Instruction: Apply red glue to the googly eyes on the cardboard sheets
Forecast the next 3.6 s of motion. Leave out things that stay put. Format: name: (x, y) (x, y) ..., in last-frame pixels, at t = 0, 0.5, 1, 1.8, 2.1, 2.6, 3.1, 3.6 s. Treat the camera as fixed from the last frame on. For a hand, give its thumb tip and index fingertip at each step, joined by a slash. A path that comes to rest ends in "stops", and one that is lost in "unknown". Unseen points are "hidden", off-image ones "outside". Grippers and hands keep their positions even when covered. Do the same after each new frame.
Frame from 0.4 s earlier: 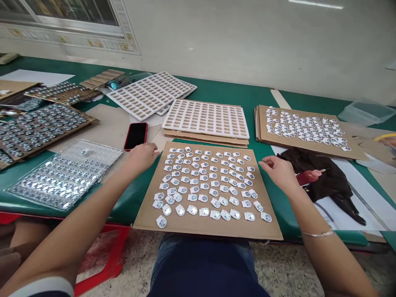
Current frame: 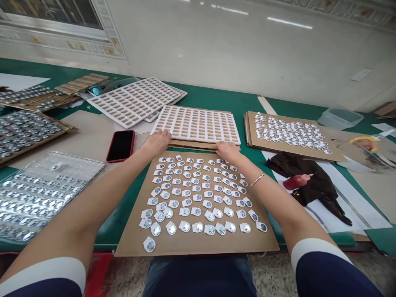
left hand: (166, 143)/(168, 139) (166, 142)/(168, 140) (165, 143)/(169, 140) (144, 167)/(141, 167) (137, 182)/(139, 182) (140, 178)/(141, 177) (140, 169)/(142, 170) (153, 213)/(160, 208)
right hand: (218, 150)/(218, 149) (216, 149)/(216, 150) (214, 149)/(215, 150) (246, 164)/(249, 163) (259, 183)/(262, 180) (263, 183)/(264, 181) (253, 175)/(256, 173) (261, 178)/(262, 175)

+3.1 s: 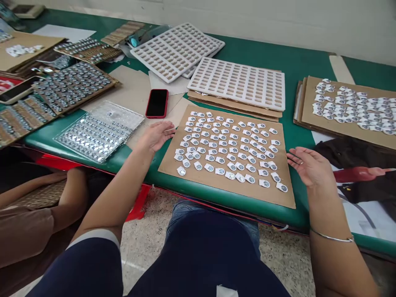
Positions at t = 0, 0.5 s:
left hand: (172, 123)/(173, 125) (182, 163)/(187, 161)
right hand: (294, 151)/(297, 150) (304, 155)/(305, 154)

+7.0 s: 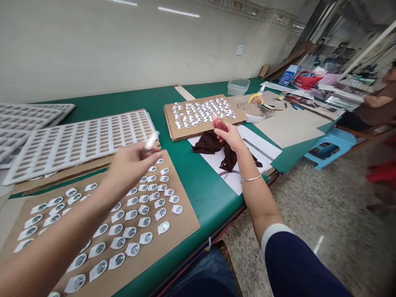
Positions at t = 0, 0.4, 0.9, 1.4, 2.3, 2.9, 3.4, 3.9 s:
red glue bottle: (220, 125) (216, 149) (215, 145) (215, 144) (213, 144) (214, 144) (216, 140) (209, 140)
metal tweezers: hidden (189, 143) (190, 135) (196, 138) (195, 137) (193, 131) (183, 136) hidden
dark brown cloth: (217, 147) (228, 143) (231, 141) (230, 141) (228, 142) (228, 142) (227, 148) (227, 148)
right hand: (215, 131)/(216, 128) (217, 154)/(218, 153) (215, 150)/(217, 149) (214, 149)/(217, 149) (212, 149)/(214, 147) (212, 148)/(216, 149) (215, 146)/(215, 145) (205, 143)/(205, 144)

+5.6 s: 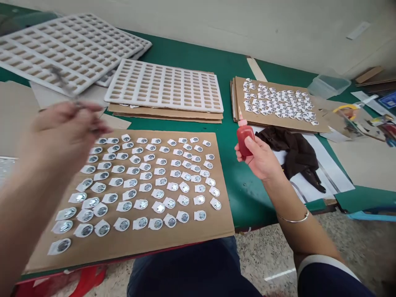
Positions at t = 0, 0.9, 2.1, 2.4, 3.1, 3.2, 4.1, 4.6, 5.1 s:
red glue bottle: (246, 139) (246, 83) (249, 95) (247, 95) (219, 117) (219, 118) stops
metal tweezers: (71, 92) (166, 117) (198, 131) (203, 137) (202, 147) stops
left hand: (112, 109)/(116, 102) (178, 122)/(176, 122) (208, 133)/(208, 136) (208, 136)/(209, 140) (201, 150)/(205, 153) stops
right hand: (245, 138)/(238, 138) (258, 70)/(239, 85) (253, 80)/(244, 97) (249, 82)/(242, 97) (207, 118)/(214, 123) stops

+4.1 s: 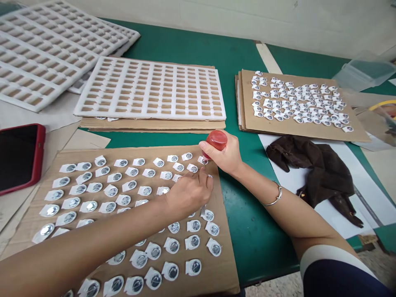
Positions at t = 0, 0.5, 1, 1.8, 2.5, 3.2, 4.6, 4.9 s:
red glue bottle: (216, 142) (217, 141) (217, 140) (218, 139) (220, 138) (221, 138) (238, 161) (236, 160)
metal tweezers: (199, 176) (199, 176) (199, 176) (199, 176) (198, 174) hidden (189, 155) (188, 155)
right hand: (199, 144)/(211, 147) (201, 142)/(211, 146) (201, 141)/(212, 147) (203, 138)/(212, 144) (205, 138)/(212, 141) (205, 138)/(214, 142) (224, 161)/(229, 156) (223, 160)/(228, 155)

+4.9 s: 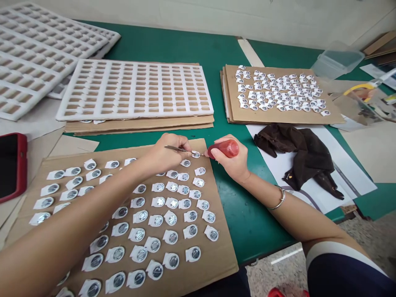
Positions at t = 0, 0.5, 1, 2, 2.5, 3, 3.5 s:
red glue bottle: (224, 149) (223, 149) (222, 151) (222, 151) (221, 152) (219, 152) (240, 135)
metal tweezers: (178, 149) (177, 149) (177, 149) (177, 149) (177, 150) (178, 150) (165, 147)
right hand: (212, 150)/(216, 145) (211, 150)/(216, 145) (210, 152)/(214, 146) (210, 153)/(213, 148) (208, 154)/(212, 149) (207, 155)/(210, 148) (252, 121)/(236, 132)

